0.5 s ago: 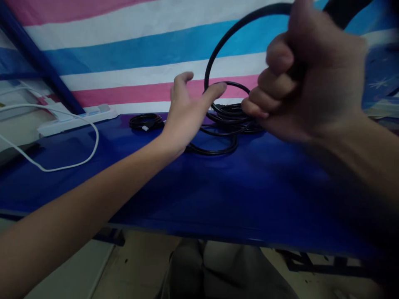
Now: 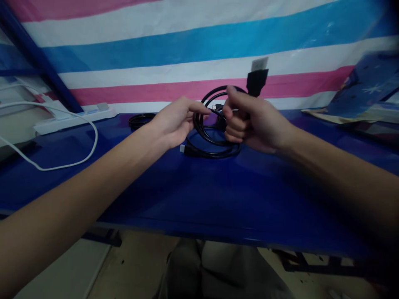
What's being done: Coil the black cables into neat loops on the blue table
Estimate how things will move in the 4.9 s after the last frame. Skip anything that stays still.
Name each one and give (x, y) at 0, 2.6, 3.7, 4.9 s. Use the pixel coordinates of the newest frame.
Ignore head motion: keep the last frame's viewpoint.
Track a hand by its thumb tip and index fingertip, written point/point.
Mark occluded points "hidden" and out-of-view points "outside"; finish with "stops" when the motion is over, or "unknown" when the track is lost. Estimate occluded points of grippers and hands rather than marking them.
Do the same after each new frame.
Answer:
thick black HDMI cable: (218, 123) (294, 94) (247, 125) hidden
left hand: (208, 112)/(211, 110) (285, 135)/(249, 135) (313, 168)/(273, 208) unknown
right hand: (226, 85)/(231, 116) (271, 43)/(285, 78) (200, 106)/(220, 122) unknown

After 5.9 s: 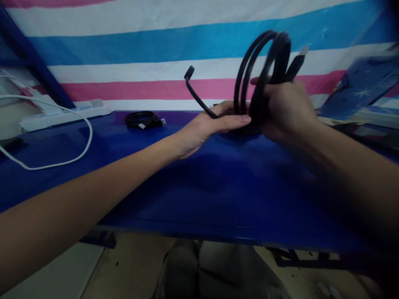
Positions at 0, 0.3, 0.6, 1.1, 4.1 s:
thick black HDMI cable: (262, 83) (240, 113) (222, 99) (228, 124) (219, 118)
left hand: (251, 129)/(257, 110) (266, 112)/(252, 143) (215, 88)/(198, 109) (229, 134)/(206, 135) (212, 107)/(190, 117)

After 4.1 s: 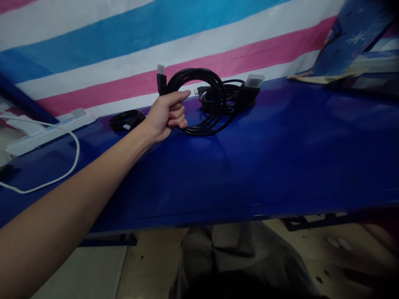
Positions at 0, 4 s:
thick black HDMI cable: (199, 101) outside
left hand: (189, 91)/(168, 106) outside

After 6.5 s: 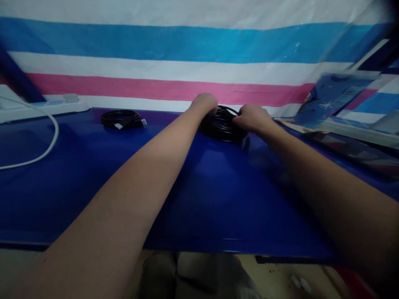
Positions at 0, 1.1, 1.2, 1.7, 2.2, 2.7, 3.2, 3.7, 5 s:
smaller black HDMI cable: (122, 120) (122, 120) (122, 120) (122, 120) (122, 120) (119, 127) (177, 99) (165, 110) (160, 65)
right hand: (236, 122)/(237, 119) (235, 116)/(235, 113) (235, 114)/(235, 111) (240, 109)/(238, 109) (213, 87)/(213, 100) (197, 105)/(202, 118) (166, 122)/(172, 110) (176, 116)/(182, 117) (203, 66)/(201, 101)

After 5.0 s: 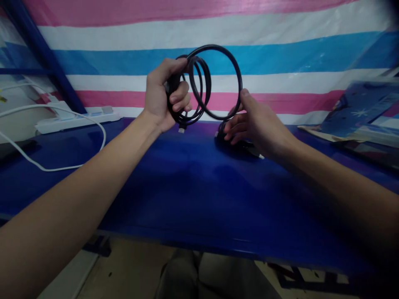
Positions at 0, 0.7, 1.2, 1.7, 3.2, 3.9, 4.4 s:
smaller black HDMI cable: (203, 86) (207, 121) (216, 114) (233, 108) (199, 118) (186, 118) (199, 113)
left hand: (184, 63)/(190, 78) (199, 116)/(202, 108) (211, 97)/(200, 96) (215, 109)/(211, 110) (141, 108)/(138, 104) (217, 104)/(210, 122) (210, 105)/(225, 116)
right hand: (240, 85)/(231, 114) (213, 130)/(208, 115) (230, 105)/(219, 119) (256, 77)/(241, 73) (303, 59)/(298, 84) (234, 98)/(229, 111) (211, 143)/(203, 116)

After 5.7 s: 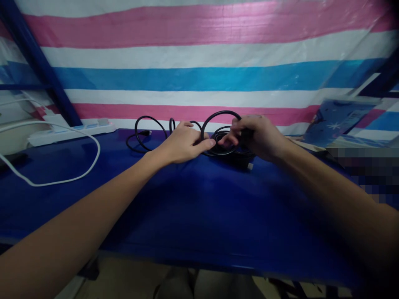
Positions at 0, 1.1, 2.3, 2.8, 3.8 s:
smaller black HDMI cable: (193, 133) (185, 133) (201, 131) (204, 133) (200, 138)
left hand: (214, 137)/(208, 147) (209, 110)/(193, 133) (207, 120)/(206, 116) (204, 121)/(201, 122) (220, 149)/(203, 144)
right hand: (229, 127)/(238, 135) (212, 129)/(216, 115) (215, 120)/(211, 126) (228, 130)/(225, 125) (216, 128)/(208, 116)

